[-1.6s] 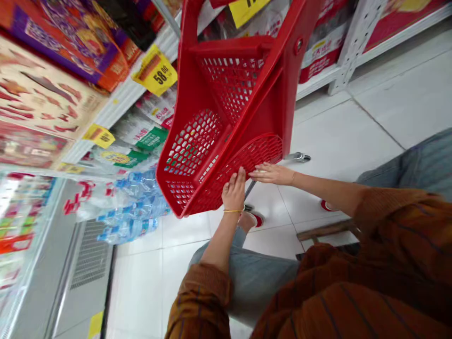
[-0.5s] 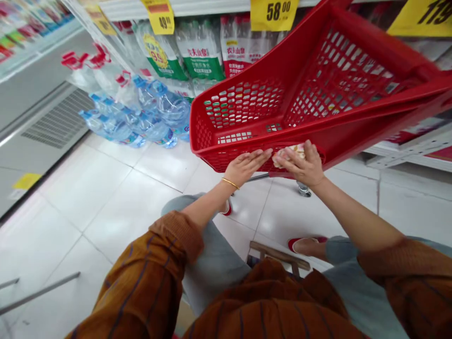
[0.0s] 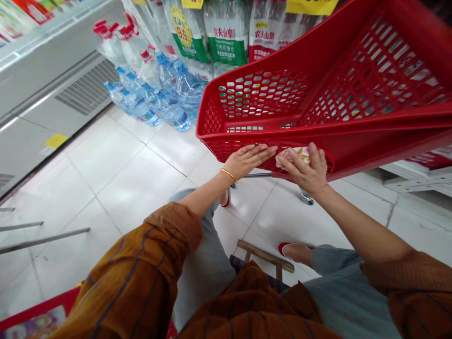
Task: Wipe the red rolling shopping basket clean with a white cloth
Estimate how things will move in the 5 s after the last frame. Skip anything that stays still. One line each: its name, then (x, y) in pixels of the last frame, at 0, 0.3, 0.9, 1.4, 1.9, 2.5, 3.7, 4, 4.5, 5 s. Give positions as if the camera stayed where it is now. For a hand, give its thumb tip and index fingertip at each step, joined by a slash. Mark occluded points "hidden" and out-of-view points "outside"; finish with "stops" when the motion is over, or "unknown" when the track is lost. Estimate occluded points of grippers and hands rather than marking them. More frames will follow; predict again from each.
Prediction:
white cloth: (294, 156) (302, 157) (296, 151) (287, 162) (292, 151) (289, 162) (284, 168) (274, 172) (287, 165) (286, 162)
right hand: (284, 169)/(279, 160) (300, 166)/(289, 163) (286, 167)/(275, 165) (278, 176)/(268, 173) (288, 163)/(287, 151) (278, 173)/(272, 170) (267, 175)/(264, 172) (264, 181)/(258, 179) (278, 170)/(274, 167) (270, 175)/(274, 161)

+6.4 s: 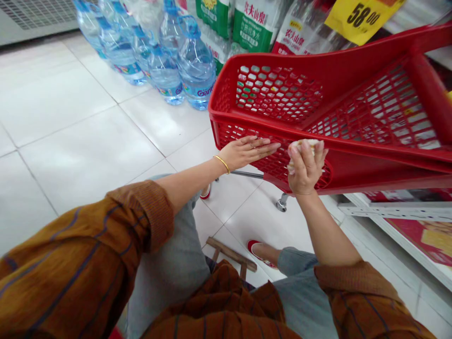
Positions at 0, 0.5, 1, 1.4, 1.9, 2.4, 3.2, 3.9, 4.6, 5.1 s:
white cloth: (304, 153) (272, 171) (284, 165) (286, 162) (274, 171) (272, 173) (273, 170) (272, 170) (276, 163) (269, 167)
left hand: (250, 154)/(275, 151) (250, 158)/(271, 155) (249, 160)/(269, 159) (247, 160)/(267, 162) (246, 161)/(268, 161) (247, 160)/(268, 163) (247, 159)/(268, 161) (238, 151)/(261, 154) (236, 149)/(260, 151) (239, 155)/(259, 155)
right hand: (289, 162)/(286, 147) (267, 178)/(258, 172) (277, 175)/(270, 168) (277, 169)/(271, 163) (264, 179)/(258, 173) (265, 180)/(256, 176) (264, 176)/(258, 169) (265, 174)/(257, 169) (268, 163)/(269, 155) (263, 170)/(259, 164)

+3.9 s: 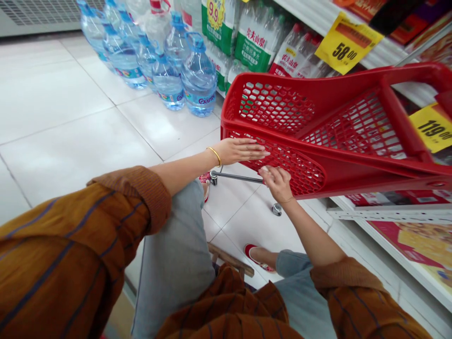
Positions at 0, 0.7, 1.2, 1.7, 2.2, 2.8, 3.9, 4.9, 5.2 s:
white cloth: (273, 174) (277, 167) (269, 172) (286, 163) (267, 172) (258, 175) (287, 155) (263, 168) (276, 159)
right hand: (266, 178)/(259, 173) (270, 167)/(270, 161) (264, 174)/(260, 169) (279, 164)/(281, 159) (262, 173)/(259, 168) (255, 179)/(249, 176) (280, 158)/(277, 151) (259, 176)/(253, 171) (269, 166)/(263, 159)

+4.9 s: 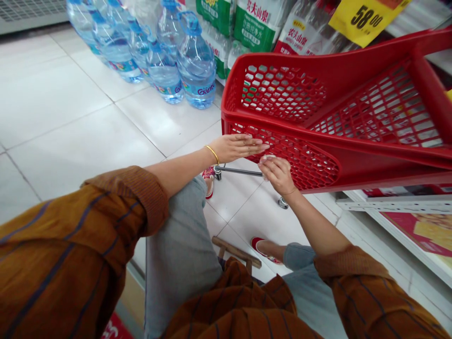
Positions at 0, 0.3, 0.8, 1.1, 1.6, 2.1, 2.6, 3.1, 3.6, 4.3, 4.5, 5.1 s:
white cloth: (269, 162) (282, 152) (280, 155) (273, 160) (265, 170) (271, 168) (275, 160) (280, 157) (281, 160) (281, 142) (277, 149) (266, 160)
left hand: (242, 151)/(264, 151) (242, 152)/(263, 151) (241, 151)/(263, 150) (241, 151)/(264, 151) (241, 150)/(264, 151) (240, 151)/(263, 151) (241, 150)/(263, 151) (242, 150)/(264, 151) (240, 148)/(262, 145) stops
right hand: (265, 171)/(257, 166) (275, 160)/(269, 153) (268, 162)/(265, 156) (263, 168)/(257, 162) (259, 175)/(252, 173) (264, 170)/(261, 161) (274, 165)/(269, 156) (273, 168)/(263, 163) (275, 167)/(262, 162) (271, 151)/(270, 138) (270, 158)/(263, 148) (259, 169)/(251, 164)

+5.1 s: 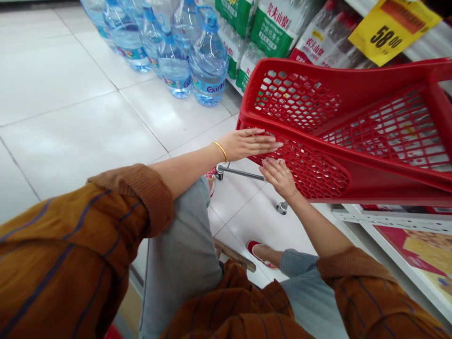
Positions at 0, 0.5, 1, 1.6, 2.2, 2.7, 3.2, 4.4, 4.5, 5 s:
white cloth: (274, 167) (263, 173) (273, 171) (295, 149) (295, 147) (276, 154) (276, 158) (270, 162) (271, 161) (283, 151)
left hand: (248, 149)/(271, 150) (249, 149)/(272, 150) (249, 148)/(275, 148) (245, 144)/(270, 143) (246, 145)/(270, 142) (243, 144)/(265, 142) (244, 145)/(265, 143) (243, 145)/(265, 142) (242, 145)/(264, 142) (239, 142)/(262, 138)
right hand: (267, 175)/(258, 169) (260, 178)/(251, 176) (267, 176)/(259, 172) (287, 160)/(284, 153) (289, 157)/(285, 145) (269, 163)/(262, 151) (263, 170)/(254, 162) (260, 169)/(256, 158) (262, 168)/(255, 157) (273, 163)/(267, 154)

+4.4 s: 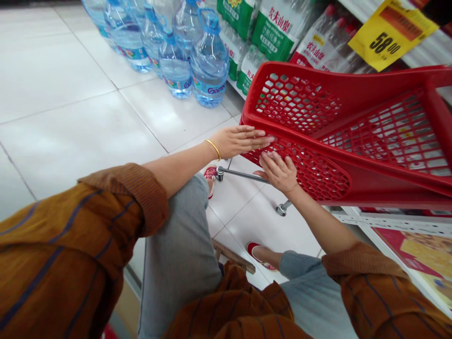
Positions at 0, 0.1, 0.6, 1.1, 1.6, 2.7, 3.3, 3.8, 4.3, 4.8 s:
white cloth: (271, 164) (272, 163) (285, 153) (283, 142) (283, 141) (255, 169) (278, 154) (287, 137) (283, 135) (257, 155)
left hand: (244, 146)/(266, 144) (243, 146)/(266, 144) (241, 144)/(264, 140) (243, 144)/(264, 137) (241, 146)/(263, 139) (243, 148)/(261, 144) (240, 146)/(259, 142) (240, 141)/(261, 134) stops
right hand: (261, 171)/(257, 160) (263, 169)/(256, 159) (275, 165)/(268, 156) (272, 153)/(272, 138) (272, 153)/(265, 146) (251, 174)/(245, 172) (268, 164)/(259, 160) (280, 150)/(275, 138) (270, 151)/(262, 142) (251, 166)/(242, 162)

